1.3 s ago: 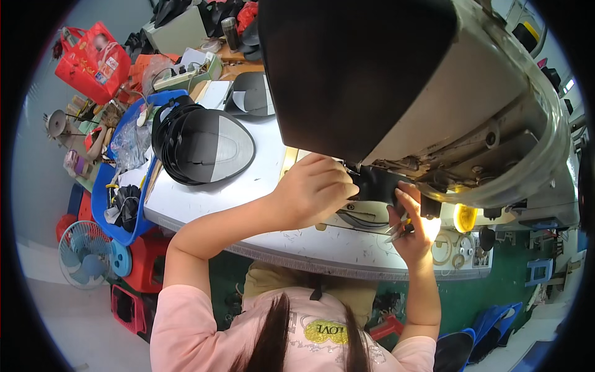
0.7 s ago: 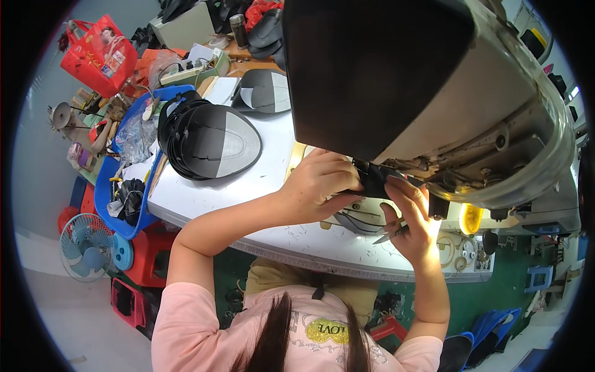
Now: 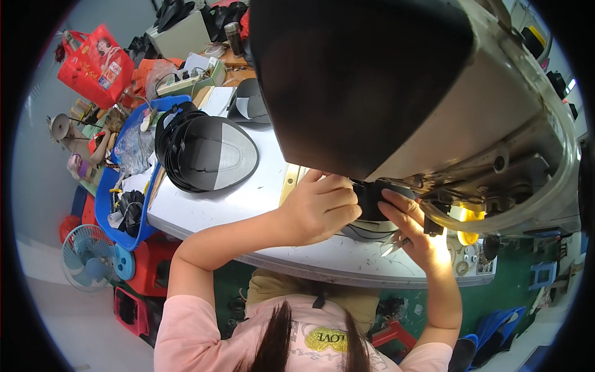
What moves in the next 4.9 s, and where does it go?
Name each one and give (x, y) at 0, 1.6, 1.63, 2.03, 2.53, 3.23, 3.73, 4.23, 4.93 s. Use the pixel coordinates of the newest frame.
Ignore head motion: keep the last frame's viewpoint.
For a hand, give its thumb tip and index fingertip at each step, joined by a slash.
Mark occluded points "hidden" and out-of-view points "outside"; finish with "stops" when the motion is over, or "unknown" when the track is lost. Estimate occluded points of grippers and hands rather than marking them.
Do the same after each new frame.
black and grey shoe upper: (371, 208) (369, 211) (369, 211) (367, 213) (365, 212) (349, 212) (350, 216) (347, 209) (371, 196)
metal thread snips: (396, 246) (391, 229) (392, 230) (393, 226) (394, 218) (389, 234) (378, 232) (381, 222) (370, 240)
left hand: (349, 218)/(352, 213) (346, 195)/(351, 195) (347, 194)/(351, 195) (344, 193)/(348, 194) (345, 189)/(345, 190) (349, 177)/(347, 160) (350, 180)/(350, 158) (324, 159)/(327, 152) (346, 209)/(346, 207)
right hand: (395, 234)/(382, 208) (399, 215)/(379, 193) (399, 213)/(379, 191) (401, 204)/(380, 185) (400, 197)/(383, 180) (396, 209)/(392, 192) (390, 214)/(375, 192) (386, 204)/(374, 181) (382, 223)/(370, 205)

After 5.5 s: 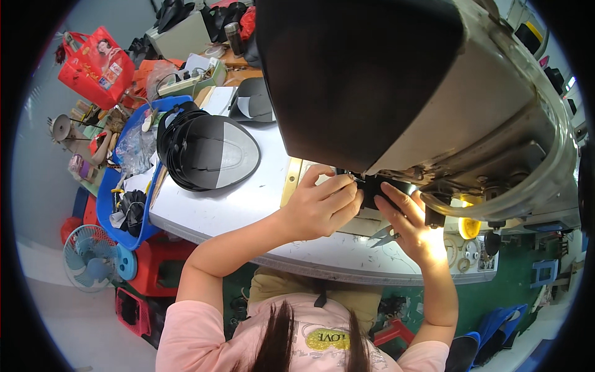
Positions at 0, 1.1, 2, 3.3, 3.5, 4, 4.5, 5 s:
black and grey shoe upper: (374, 191) (365, 179) hidden hidden hidden hidden hidden hidden
black and grey shoe upper: (218, 152) (218, 152) (226, 156) (317, 262) (351, 246) (369, 214) (376, 205) (361, 199)
metal thread snips: (385, 235) (385, 208) (381, 191) (373, 260) (411, 240) (402, 255) (403, 243) hidden
left hand: (351, 204)/(353, 200) (345, 182)/(346, 178) (183, 148)/(180, 151) (281, 267)/(302, 221) (309, 236)/(322, 218) (339, 213)/(348, 205) (346, 213)/(351, 202) (319, 187)/(326, 172)
right hand: (393, 220)/(380, 202) (396, 196)/(378, 176) (388, 191)/(388, 180) (343, 275)/(349, 265) (392, 261)/(377, 246) (383, 242)/(397, 210) (407, 229)/(393, 206) (421, 194)/(424, 193)

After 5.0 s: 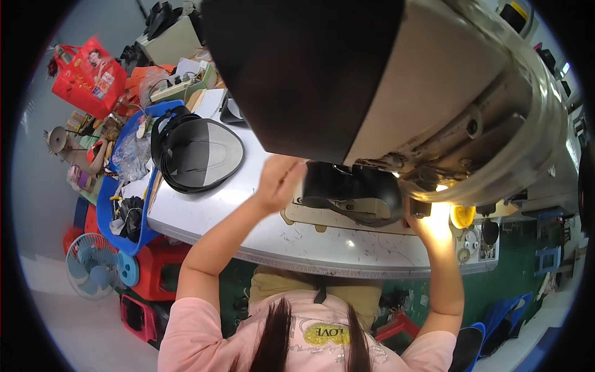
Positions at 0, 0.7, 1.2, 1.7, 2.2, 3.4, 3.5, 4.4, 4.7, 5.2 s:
black and grey shoe upper: hidden hidden (248, 100) (229, 101) stops
metal thread snips: hidden hidden hidden (425, 227) (390, 226) (393, 228) (393, 227) (389, 213) (386, 210) (393, 199)
left hand: (310, 182)/(316, 167) (334, 126)/(336, 114) (237, 101)/(229, 97) (277, 110)/(265, 94) (341, 198)/(337, 187) (338, 209)/(342, 203) (338, 208)/(343, 201) (338, 189)/(342, 188) (337, 186)/(338, 186) (339, 183)/(341, 178)
right hand: (415, 185)/(419, 184) (384, 175)/(384, 164) (426, 199)/(426, 188) (410, 211)/(420, 201) (377, 205)/(377, 185) (399, 212)/(375, 193) (397, 209)/(373, 191) (401, 198)/(382, 178) (399, 194)/(376, 175) (402, 184)/(383, 169)

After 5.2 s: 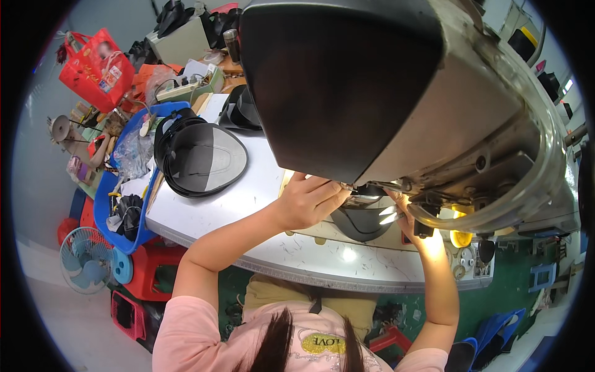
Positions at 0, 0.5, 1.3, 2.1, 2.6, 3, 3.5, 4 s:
black and grey shoe upper: (363, 214) (359, 210) (342, 220) (344, 215) (367, 201) (361, 197) (360, 194) (342, 176)
metal thread snips: (392, 215) (393, 211) (363, 238) (369, 232) (370, 246) (374, 239) (378, 231) (382, 204)
left hand: (342, 197)/(344, 193) (332, 141)/(331, 133) (346, 188)/(346, 167) (321, 173)/(329, 165) (344, 217)/(347, 213) (345, 210)/(348, 204) (340, 204)/(342, 197) (321, 192)/(330, 182)
right hand: (402, 201)/(385, 186) (401, 201)/(394, 187) (376, 233)/(369, 196) (383, 224)/(372, 198) (386, 226)/(371, 212) (387, 226)/(371, 210) (387, 214)/(367, 194) (393, 199)/(387, 181)

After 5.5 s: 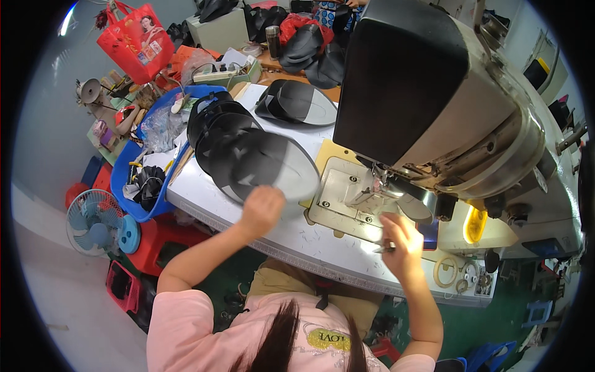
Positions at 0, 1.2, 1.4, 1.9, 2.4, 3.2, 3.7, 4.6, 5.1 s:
black and grey shoe upper: (416, 202) hidden hidden hidden hidden hidden hidden (297, 100) (304, 94)
black and grey shoe upper: (270, 167) (379, 224) (387, 220) (394, 210) (383, 205) (382, 211) (382, 211) (382, 211) (393, 208)
black and grey shoe upper: (234, 160) (267, 181) stops
metal thread snips: (386, 248) (397, 254) (399, 256) (413, 248) hidden hidden hidden hidden (421, 253)
left hand: (278, 204)/(280, 197) (343, 204)/(357, 201) (360, 210)/(369, 204) (364, 208)/(370, 201) (347, 177)/(358, 163) (368, 143)/(373, 133) (381, 144)/(382, 136) (281, 88)/(276, 71) (370, 219)/(376, 197)
right hand: (382, 239)/(379, 219) (393, 235)/(411, 212) (391, 247)/(405, 213) (415, 239)/(409, 213) (430, 222)/(435, 208) (417, 192)/(419, 188) (418, 193)/(417, 186) (443, 232)/(447, 223) (411, 231)/(421, 221)

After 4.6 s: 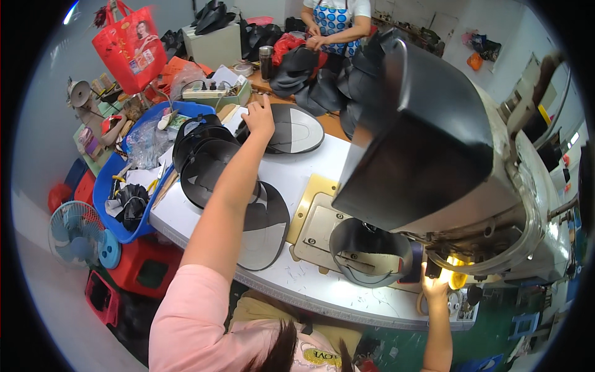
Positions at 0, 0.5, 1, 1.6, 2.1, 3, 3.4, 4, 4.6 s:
black and grey shoe upper: (286, 129) (301, 143) stops
metal thread snips: hidden (405, 290) (395, 277) (394, 276) (392, 281) (388, 275) (387, 273) (389, 266) (392, 257)
left hand: (271, 114)/(267, 96) (356, 261)/(365, 243) (361, 247)/(364, 238) (360, 245)/(363, 238) (358, 252)/(363, 249) (355, 247)/(359, 244) (354, 239)/(361, 237) (353, 233)/(360, 234) (347, 201)/(349, 196)
right hand: (426, 266)/(430, 257) (396, 270)/(407, 260) (392, 255)/(390, 239) (393, 251)/(393, 239) (397, 267)/(386, 248) (394, 265)/(384, 244) (392, 258)/(384, 237) (397, 247)/(386, 229) (401, 254)/(393, 228)

